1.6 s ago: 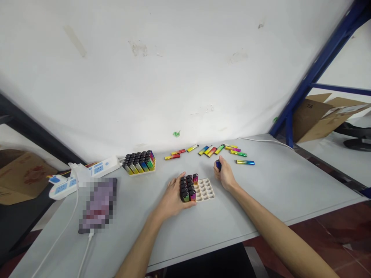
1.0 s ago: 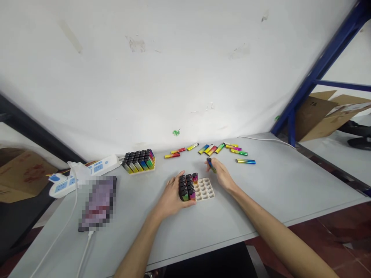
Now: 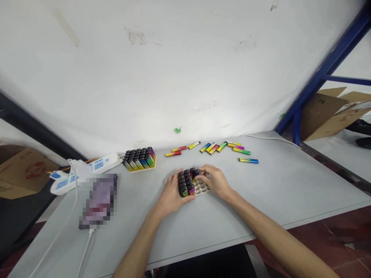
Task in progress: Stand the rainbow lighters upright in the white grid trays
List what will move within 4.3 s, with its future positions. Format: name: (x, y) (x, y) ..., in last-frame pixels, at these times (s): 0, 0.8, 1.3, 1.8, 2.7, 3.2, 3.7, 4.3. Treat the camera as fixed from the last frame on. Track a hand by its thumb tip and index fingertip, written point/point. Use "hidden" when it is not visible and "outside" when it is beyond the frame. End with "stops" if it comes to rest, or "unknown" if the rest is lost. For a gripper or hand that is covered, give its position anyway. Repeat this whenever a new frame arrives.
red and yellow lighter: (214, 149) (214, 149) (213, 162) (212, 163) (211, 163) (218, 166) (218, 166) (207, 173)
right hand: (196, 175)/(197, 175) (211, 159)/(212, 155) (216, 166)/(213, 160) (210, 163)/(210, 166) (209, 160)/(208, 169) (215, 157)/(218, 171) (214, 158)/(217, 171) (205, 170)/(202, 169)

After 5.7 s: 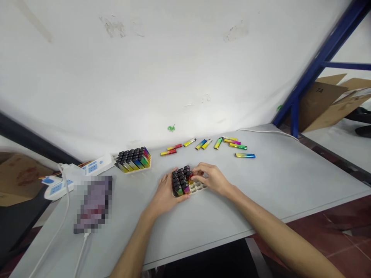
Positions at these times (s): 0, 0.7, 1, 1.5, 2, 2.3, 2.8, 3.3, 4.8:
blue and yellow lighter: (245, 155) (245, 155) (245, 155) (227, 158) (209, 160) (206, 165) (206, 165) (211, 166) (191, 176)
left hand: (187, 195)/(179, 169) (187, 194)/(179, 169) (187, 194)/(180, 169) (186, 194)/(176, 167) (180, 191)/(169, 166) (181, 189)/(171, 165) (182, 188)/(170, 164) (182, 189)/(171, 165) (183, 189)/(174, 167)
right hand: (191, 177)/(192, 176) (201, 162)/(201, 168) (221, 153)/(225, 151) (221, 160)/(217, 155) (209, 163)/(206, 162) (204, 158)/(204, 171) (204, 157)/(205, 163) (208, 158)/(212, 171) (190, 179)/(192, 175)

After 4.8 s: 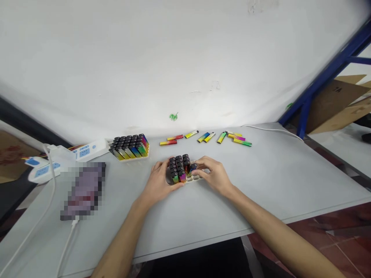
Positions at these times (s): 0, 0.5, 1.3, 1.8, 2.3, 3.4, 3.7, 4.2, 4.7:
blue and yellow lighter: (203, 137) (203, 137) (208, 156) (212, 150) (215, 156) (208, 151) (198, 169) (193, 173) (190, 175)
right hand: (192, 172)/(194, 168) (203, 153)/(200, 156) (210, 160)/(207, 155) (207, 151)/(209, 152) (214, 147)/(218, 161) (207, 150)/(206, 156) (200, 166)/(202, 165) (191, 177)/(195, 172) (191, 179)/(195, 174)

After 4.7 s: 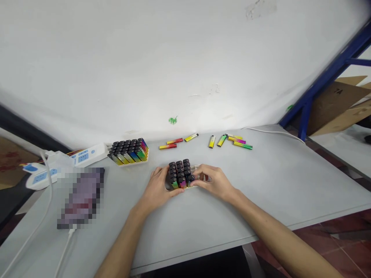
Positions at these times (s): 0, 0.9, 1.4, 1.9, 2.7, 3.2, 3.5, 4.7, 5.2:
white grid tray of lighters: (184, 175) (187, 175) (187, 175) (187, 175) (187, 175) (187, 175) (187, 175) (192, 181) (192, 180)
green and yellow lighter: (243, 145) (243, 145) (236, 150) (216, 159) (219, 161) (214, 159) (208, 163) (199, 169) (199, 169)
green and yellow lighter: (222, 141) (222, 141) (222, 141) (222, 141) (222, 141) (222, 141) (222, 141) (222, 141) (224, 149)
right hand: (190, 184)/(195, 180) (251, 149)/(250, 144) (239, 142)/(243, 145) (214, 152)/(208, 155) (218, 152)/(221, 168) (215, 152)/(209, 159) (206, 162)/(205, 162) (210, 152)/(211, 148) (225, 152)/(226, 150)

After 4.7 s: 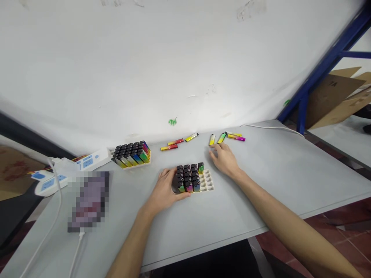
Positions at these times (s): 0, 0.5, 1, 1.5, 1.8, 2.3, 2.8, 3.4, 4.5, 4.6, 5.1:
green and yellow lighter: (222, 137) (224, 147) (221, 152) (219, 158) (219, 160) (218, 160) (219, 155) (200, 164) (207, 156) (214, 158) (204, 169)
right hand: (211, 151)/(211, 147) (225, 150)/(226, 147) (221, 148)/(216, 153) (216, 149)/(218, 164) (216, 151)/(219, 166) (216, 152)/(219, 166) (220, 150)/(209, 153) (211, 166)/(207, 164) (215, 155)/(214, 155) (217, 152)/(216, 152) (206, 165)/(205, 163)

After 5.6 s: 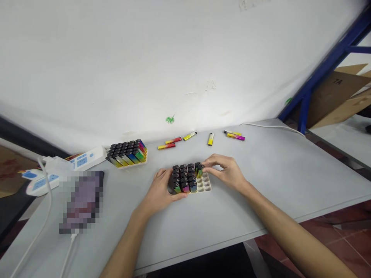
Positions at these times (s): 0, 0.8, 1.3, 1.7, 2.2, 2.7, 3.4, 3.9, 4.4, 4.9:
purple and yellow lighter: (235, 137) (235, 137) (237, 142) (236, 154) (221, 158) (225, 160) (223, 162) (214, 163) (206, 174) (199, 177)
right hand: (203, 170)/(202, 167) (239, 143)/(240, 136) (237, 148)/(241, 144) (233, 141)/(234, 143) (218, 150)/(216, 151) (221, 149)/(226, 165) (219, 151)/(225, 165) (212, 157)/(208, 163) (205, 175)/(207, 170) (199, 181)/(206, 178)

